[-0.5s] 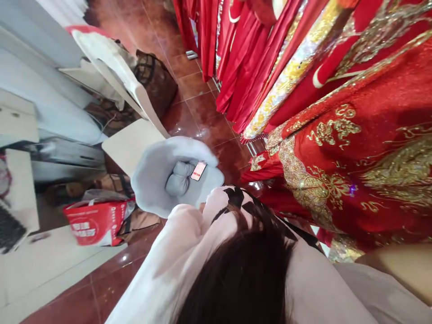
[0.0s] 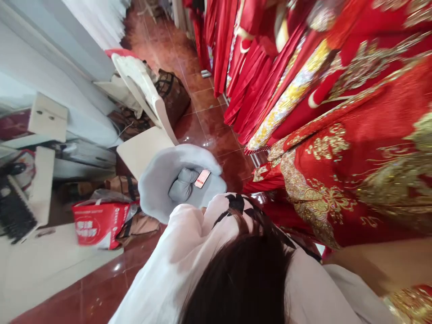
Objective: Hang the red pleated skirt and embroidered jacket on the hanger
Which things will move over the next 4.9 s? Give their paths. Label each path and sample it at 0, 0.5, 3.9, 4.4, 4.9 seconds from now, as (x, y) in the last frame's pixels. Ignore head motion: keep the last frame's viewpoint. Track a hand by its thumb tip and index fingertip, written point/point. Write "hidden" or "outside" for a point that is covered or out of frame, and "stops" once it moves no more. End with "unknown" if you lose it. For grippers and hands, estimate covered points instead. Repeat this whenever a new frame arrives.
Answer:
red jacket with gold embroidery: (354, 176) outside hidden (289, 284) (331, 297)
red pleated skirt: (267, 187) (267, 187) (391, 150) outside (371, 172)

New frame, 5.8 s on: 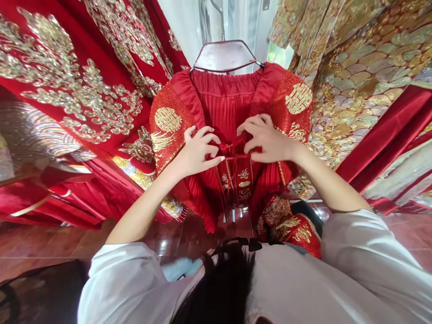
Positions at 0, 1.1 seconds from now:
left hand: (220, 157)/(213, 162) (224, 153)/(225, 158)
right hand: (245, 154)/(246, 154) (230, 156)/(228, 158)

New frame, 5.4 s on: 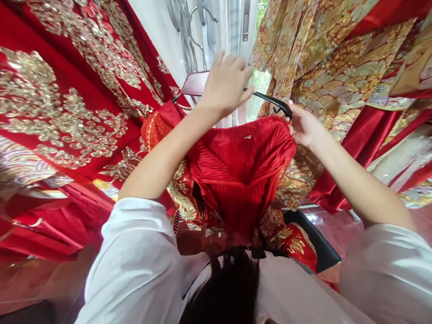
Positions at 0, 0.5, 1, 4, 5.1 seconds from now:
red pleated skirt: (229, 171) (234, 165) (224, 162) (220, 157) (221, 149)
left hand: (256, 97)/(256, 96) (260, 93)/(251, 96) (245, 87)/(248, 82) (170, 93)/(167, 111) (219, 184)/(218, 188)
right hand: (283, 103)/(274, 115) (294, 113)/(292, 92) (274, 105)/(258, 102) (242, 88)/(241, 92) (230, 176)/(237, 185)

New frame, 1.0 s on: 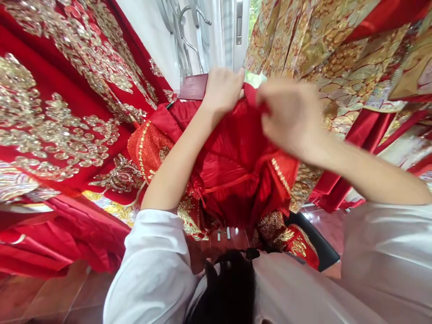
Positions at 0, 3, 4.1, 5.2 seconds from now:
red pleated skirt: (223, 167) (219, 161) (219, 152) (221, 153)
clothes hanger: (203, 87) (204, 96) stops
left hand: (242, 88)/(244, 84) (164, 96)/(162, 115) (218, 189)/(218, 193) (225, 212)/(227, 213)
right hand: (273, 107)/(256, 104) (239, 90)/(238, 94) (230, 180)/(237, 190) (228, 212)/(227, 213)

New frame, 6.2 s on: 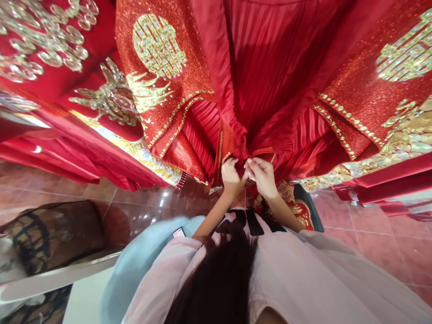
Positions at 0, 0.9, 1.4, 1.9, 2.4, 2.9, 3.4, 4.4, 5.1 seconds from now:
red pleated skirt: (253, 103) (260, 89) (261, 92) (261, 96) (263, 94) (264, 100) (268, 101) (266, 101) (263, 112)
left hand: (245, 167)/(237, 159) (257, 150)/(247, 146) (254, 131)/(246, 135) (250, 159)/(248, 168) (240, 147)/(243, 152) (250, 145)/(237, 147) (214, 145)/(213, 150) (259, 151)/(254, 163) (265, 146)/(247, 158)
right hand: (248, 159)/(246, 170) (283, 151)/(274, 159) (271, 149)/(268, 145) (253, 147)/(254, 150) (249, 151)/(254, 155) (248, 158)/(251, 161) (242, 162)/(250, 165) (255, 159)/(257, 163) (261, 152)/(263, 145)

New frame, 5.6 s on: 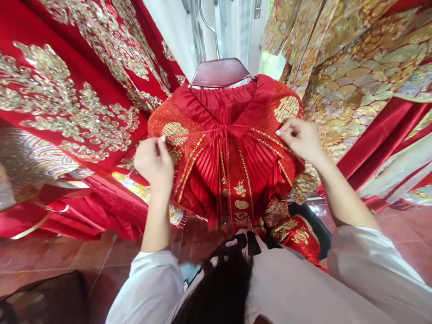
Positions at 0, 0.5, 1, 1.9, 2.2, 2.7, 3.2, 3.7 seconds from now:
left hand: (165, 137)/(167, 140) (231, 144)/(226, 144) (226, 143)/(225, 145) (190, 117)/(189, 119) (223, 104)/(217, 112) (225, 114)/(217, 120) (214, 113)/(207, 118) (199, 115)/(196, 123)
right hand: (279, 133)/(283, 136) (242, 131)/(237, 134) unknown

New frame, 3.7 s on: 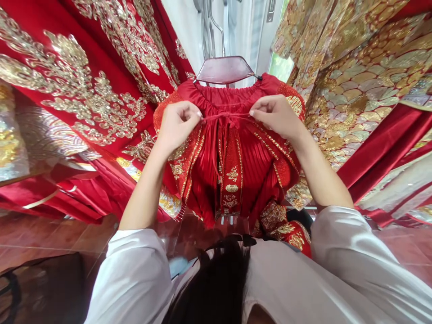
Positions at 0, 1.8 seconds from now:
red pleated skirt: (231, 151) (229, 141)
left hand: (200, 108)/(197, 116) (284, 221)/(279, 209)
right hand: (248, 108)/(254, 112) (278, 212)/(282, 218)

